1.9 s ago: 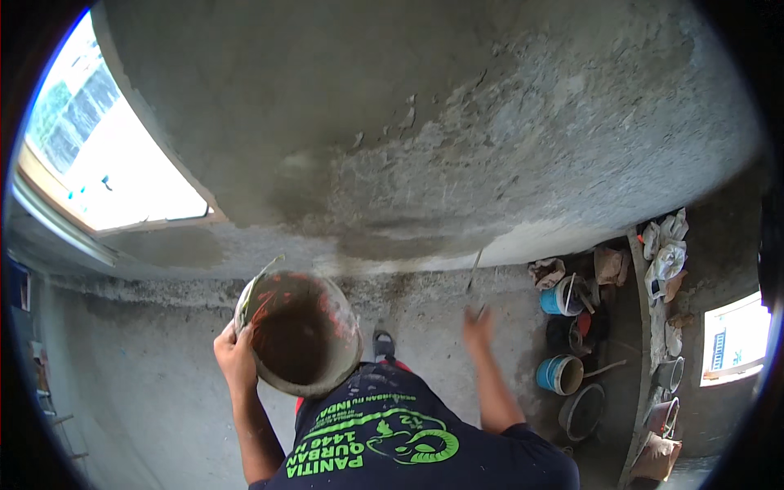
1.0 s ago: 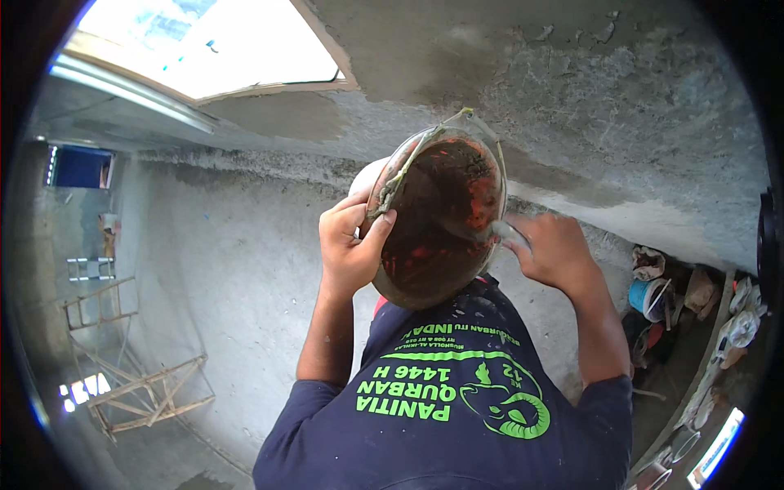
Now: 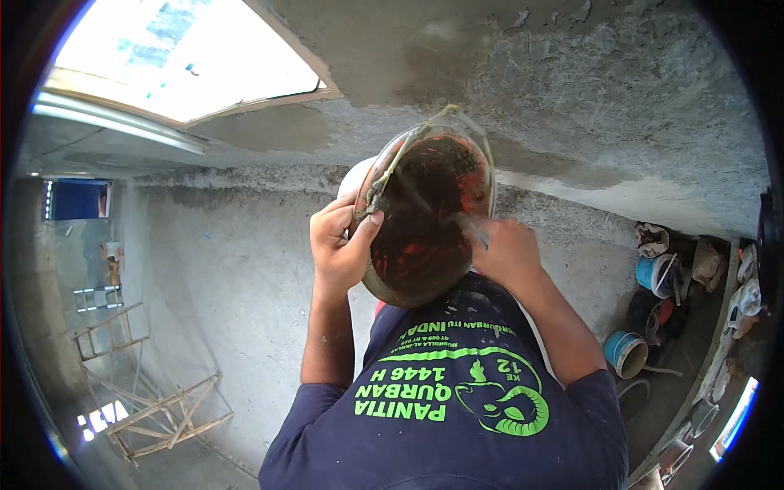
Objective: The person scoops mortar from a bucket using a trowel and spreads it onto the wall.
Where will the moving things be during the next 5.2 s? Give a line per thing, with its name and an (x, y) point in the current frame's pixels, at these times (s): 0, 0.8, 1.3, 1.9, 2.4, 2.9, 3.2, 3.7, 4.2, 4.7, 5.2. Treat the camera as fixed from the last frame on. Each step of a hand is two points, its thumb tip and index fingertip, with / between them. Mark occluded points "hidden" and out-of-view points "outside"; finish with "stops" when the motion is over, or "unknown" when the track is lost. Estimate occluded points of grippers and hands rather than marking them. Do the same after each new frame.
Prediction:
mortar-coated red bucket: (421, 214) (424, 229) (419, 235) (402, 226) (409, 215) (401, 222) (398, 223) (402, 222) (402, 224) (398, 231) (402, 232)
pointed masonry trowel: (441, 218) (434, 245) (427, 250) (478, 233) (624, 130) (583, 82) (572, 82) (562, 70) (601, 68) (607, 69) (577, 98)
left hand: (379, 216)/(367, 223) (382, 237)/(374, 237) (374, 247)/(366, 251) (348, 230)/(353, 224) (350, 216)/(355, 199) (343, 224)/(345, 206) (340, 229)/(344, 213) (342, 223)/(345, 206) (341, 227)/(346, 211) (342, 235)/(347, 222) (344, 240)/(348, 223)
right hand: (470, 239)/(471, 227) (460, 252)/(467, 244) (464, 251)/(458, 268) (526, 258)/(506, 268) (621, 206)/(594, 168) (581, 138)/(604, 120) (576, 139)/(590, 120) (581, 129)/(594, 105) (606, 127)/(621, 106) (605, 133)/(622, 111) (587, 152)/(598, 128)

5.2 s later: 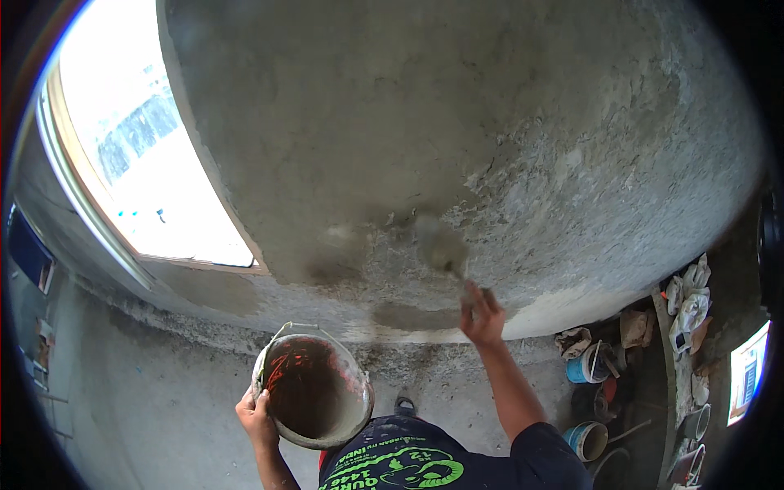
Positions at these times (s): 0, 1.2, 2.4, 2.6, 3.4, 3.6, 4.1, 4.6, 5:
mortar-coated red bucket: (312, 388) (392, 372) (302, 395) (298, 390) (294, 382) (296, 383) (301, 383) (297, 376) (291, 381)
pointed masonry trowel: (448, 258) (451, 344) (439, 223) (451, 252) (343, 389) (328, 390) (326, 407) (334, 396) (383, 347)
left hand: (265, 392)/(268, 379) (357, 363)/(356, 355) (256, 400)/(258, 388) (254, 395)/(256, 382) (265, 390)/(261, 402) (270, 391)/(265, 403) (269, 394)/(266, 401) (264, 389)/(261, 398) (247, 387)/(248, 372)
right hand: (463, 300)/(467, 278) (472, 380)/(477, 360) (450, 272)/(460, 249) (450, 294)/(463, 276) (376, 388)/(367, 372) (358, 391)/(359, 382) (352, 398)/(356, 391) (375, 385)/(369, 396) (428, 367)/(402, 375)

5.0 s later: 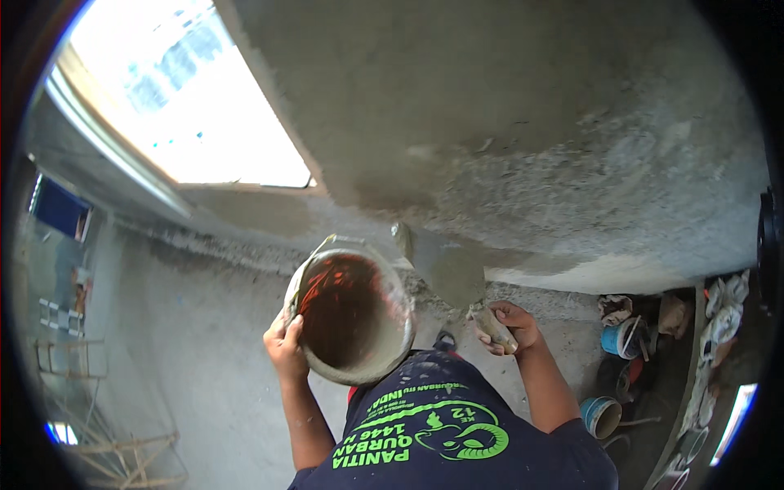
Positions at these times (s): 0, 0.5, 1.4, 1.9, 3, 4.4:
mortar-coated red bucket: (349, 314) (353, 317) (353, 323) (351, 327) (342, 337) (346, 336)
pointed masonry trowel: (457, 284) (517, 204) (527, 172) (505, 192) (502, 213) (529, 174)
left hand: (299, 319)/(302, 302) (300, 319)/(303, 301) (299, 329)/(302, 312) (300, 331)/(304, 315) (292, 345)/(295, 330) (294, 342)/(298, 325)
right hand: (502, 313)/(471, 317) (524, 263)/(542, 238) (530, 229)/(543, 205) (513, 244)/(523, 220) (514, 257)/(519, 233) (526, 230)/(536, 206)

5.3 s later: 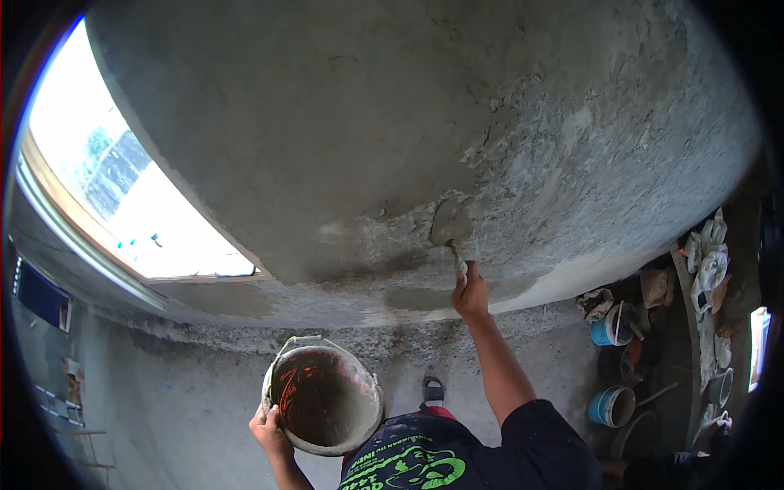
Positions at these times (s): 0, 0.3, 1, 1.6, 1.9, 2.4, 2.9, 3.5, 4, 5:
mortar-coated red bucket: (323, 399) (326, 403) (370, 375) (358, 371) (350, 369) (350, 368) (345, 369) (344, 374) (342, 373) (341, 366)
pointed masonry trowel: (453, 235) (453, 353) (408, 383) (373, 387) (381, 357) (355, 365) (346, 371) (371, 377) (356, 382) (390, 376)
left hand: (275, 407)/(276, 391) (281, 410)/(281, 398) (325, 384)/(320, 392) (311, 383)/(310, 384) (305, 383)/(303, 384) (303, 380)/(302, 383) (300, 383)/(298, 385) (307, 385)/(308, 381) (306, 384)/(305, 380) (299, 370)/(300, 375)
right hand: (459, 275)/(465, 264) (461, 367)/(469, 366) (452, 379)/(445, 357) (396, 394)/(383, 383) (411, 366)/(410, 358) (384, 372)/(380, 363) (377, 383)/(369, 373) (388, 374)/(389, 369) (376, 373)/(377, 381) (432, 375)/(425, 393)

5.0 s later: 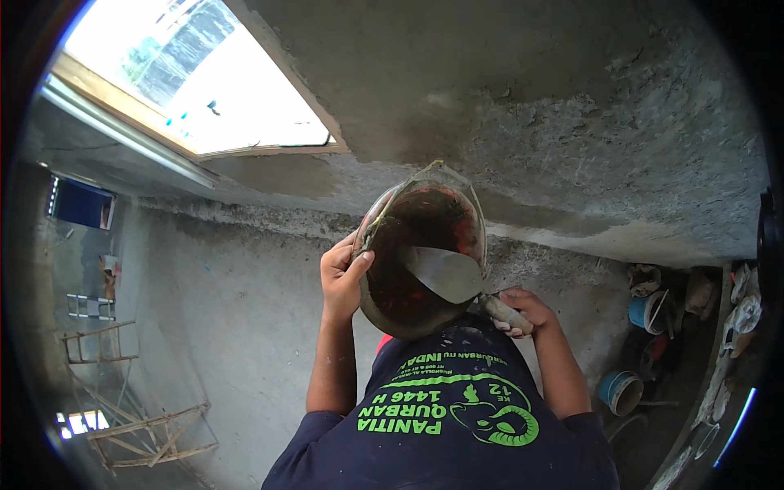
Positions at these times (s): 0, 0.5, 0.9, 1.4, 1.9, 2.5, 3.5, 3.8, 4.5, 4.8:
mortar-coated red bucket: (419, 258) (418, 257) (410, 261) (399, 266) (367, 281) (370, 282) (367, 281) (377, 277) (367, 282) (374, 280)
pointed masonry trowel: (458, 282) (467, 279) (486, 270) (515, 186) (508, 152) (528, 142) (515, 193) (490, 142) (533, 175) (503, 131)
left hand: (370, 255)/(369, 262) (370, 252)/(378, 242) (360, 257)/(366, 238) (343, 265)/(348, 244) (312, 289)/(318, 275) (315, 292)/(321, 276) (315, 287)/(320, 269) (323, 284)/(329, 266) (316, 294)/(318, 273) (321, 289)/(326, 272)
right hand: (502, 291)/(488, 309) (506, 294)/(491, 310) (528, 290)/(506, 305) (545, 238)/(513, 230) (511, 201)/(525, 181) (528, 196)/(541, 174) (521, 233)/(530, 213) (515, 193)/(523, 170) (535, 215)/(547, 194) (516, 186)/(528, 163)

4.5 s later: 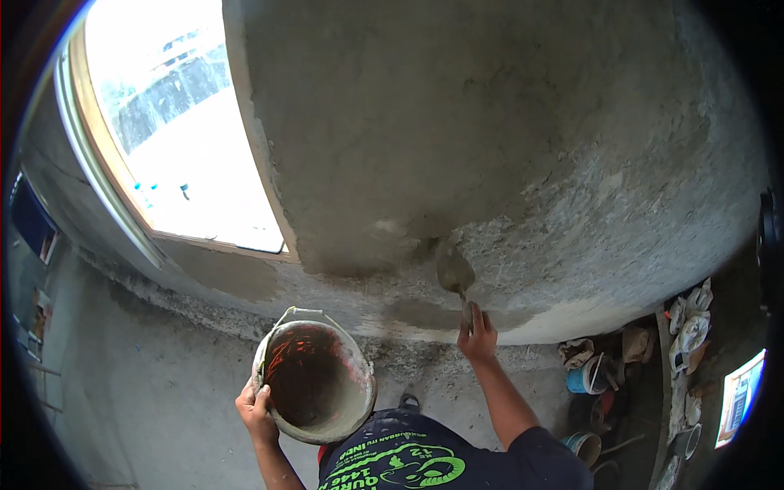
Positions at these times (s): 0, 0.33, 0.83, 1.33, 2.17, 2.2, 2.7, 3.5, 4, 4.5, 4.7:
mortar-coated red bucket: (314, 381) (319, 379) (307, 386) (291, 391) (286, 385) (287, 385) (302, 368) (370, 381) (378, 368) (362, 354) (357, 354)
pointed masonry trowel: (458, 282) (432, 246) (473, 247) (449, 303) (419, 400) (413, 402) (339, 399) (387, 398) (381, 393) (427, 362) (469, 311)
left hand: (267, 388)/(267, 370) (270, 385)/(274, 369) (261, 393)/(262, 374) (248, 398)/(250, 381) (244, 379)/(252, 364) (245, 377)/(252, 361) (263, 366)/(262, 369) (340, 381)/(324, 383) (348, 366)/(330, 370) (320, 343)/(321, 345) (313, 342)/(317, 336)
right hand: (462, 316)/(472, 297) (443, 293)/(455, 272) (477, 292)/(486, 273) (450, 338)/(462, 323) (411, 424)/(425, 417) (409, 422)/(422, 415) (377, 412)/(380, 390) (405, 401)/(419, 396) (418, 388)/(425, 404) (461, 383)/(439, 397) (493, 352)/(464, 356)

